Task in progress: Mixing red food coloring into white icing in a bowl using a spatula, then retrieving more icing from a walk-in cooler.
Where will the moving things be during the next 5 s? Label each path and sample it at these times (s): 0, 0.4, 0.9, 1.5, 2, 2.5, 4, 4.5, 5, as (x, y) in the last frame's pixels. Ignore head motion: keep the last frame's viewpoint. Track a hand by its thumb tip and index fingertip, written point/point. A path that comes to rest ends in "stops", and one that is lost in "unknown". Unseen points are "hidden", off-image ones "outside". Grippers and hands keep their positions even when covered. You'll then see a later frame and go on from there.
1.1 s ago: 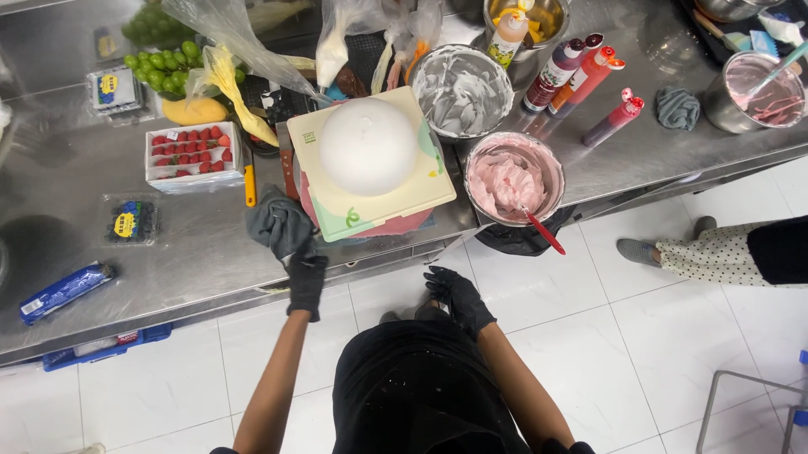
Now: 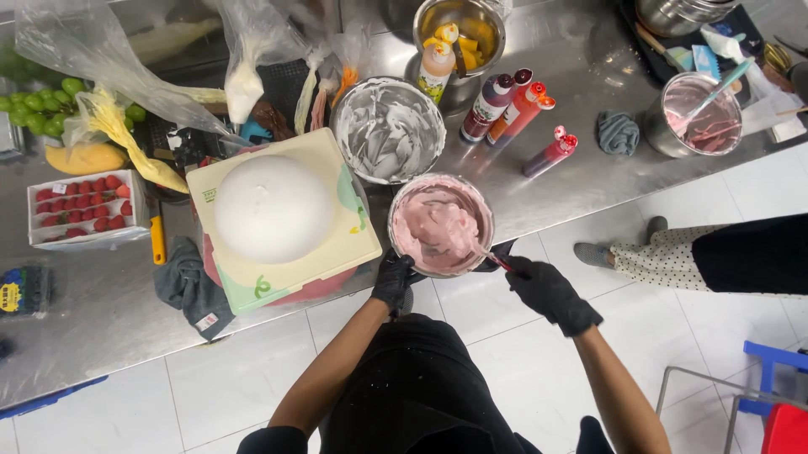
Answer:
metal bowl of pink icing: (441, 226) (450, 230) (453, 241) (453, 231) (452, 235) (446, 232) (456, 232) (441, 219) (441, 219)
red-handled spatula: (492, 257) (456, 282) (486, 258) (462, 274) (450, 273) (455, 286) (463, 260) (459, 270) (459, 270)
left hand: (411, 258)/(408, 244) (419, 264)/(419, 252) (414, 265)/(410, 235) (416, 261)/(416, 232) (414, 264)/(413, 235) (413, 262)/(415, 235) (417, 261)/(417, 250) (396, 267)/(396, 262) (334, 285)/(354, 284)
right hand: (507, 274)/(502, 260) (472, 291)/(466, 283) (499, 283)/(486, 266) (489, 286)/(486, 296) (455, 299)/(453, 273) (469, 286)/(471, 291) (469, 292)/(467, 275) (467, 311)/(473, 295) (352, 282)/(352, 273)

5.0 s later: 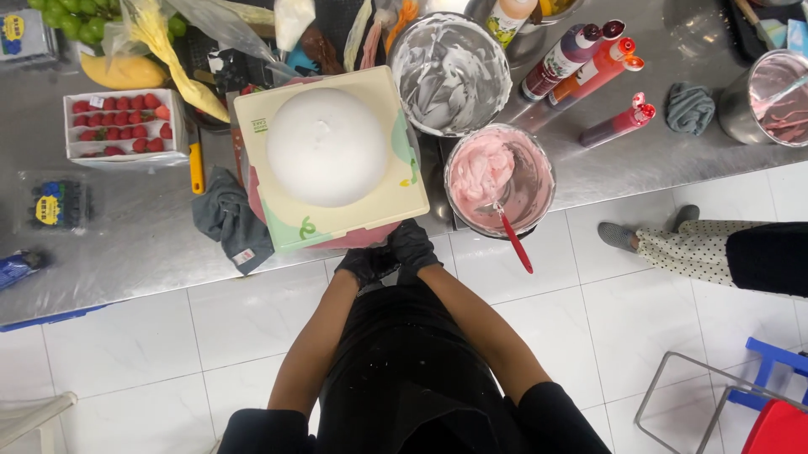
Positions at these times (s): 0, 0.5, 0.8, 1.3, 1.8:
left hand: (374, 236)/(393, 237) (373, 220)/(391, 221) (379, 213)/(391, 216) (376, 220)/(379, 224) (336, 331)/(336, 298)
right hand: (390, 235)/(390, 226) (390, 217)/(390, 222) (392, 207)/(389, 204) (380, 202)/(377, 197) (452, 294)/(438, 282)

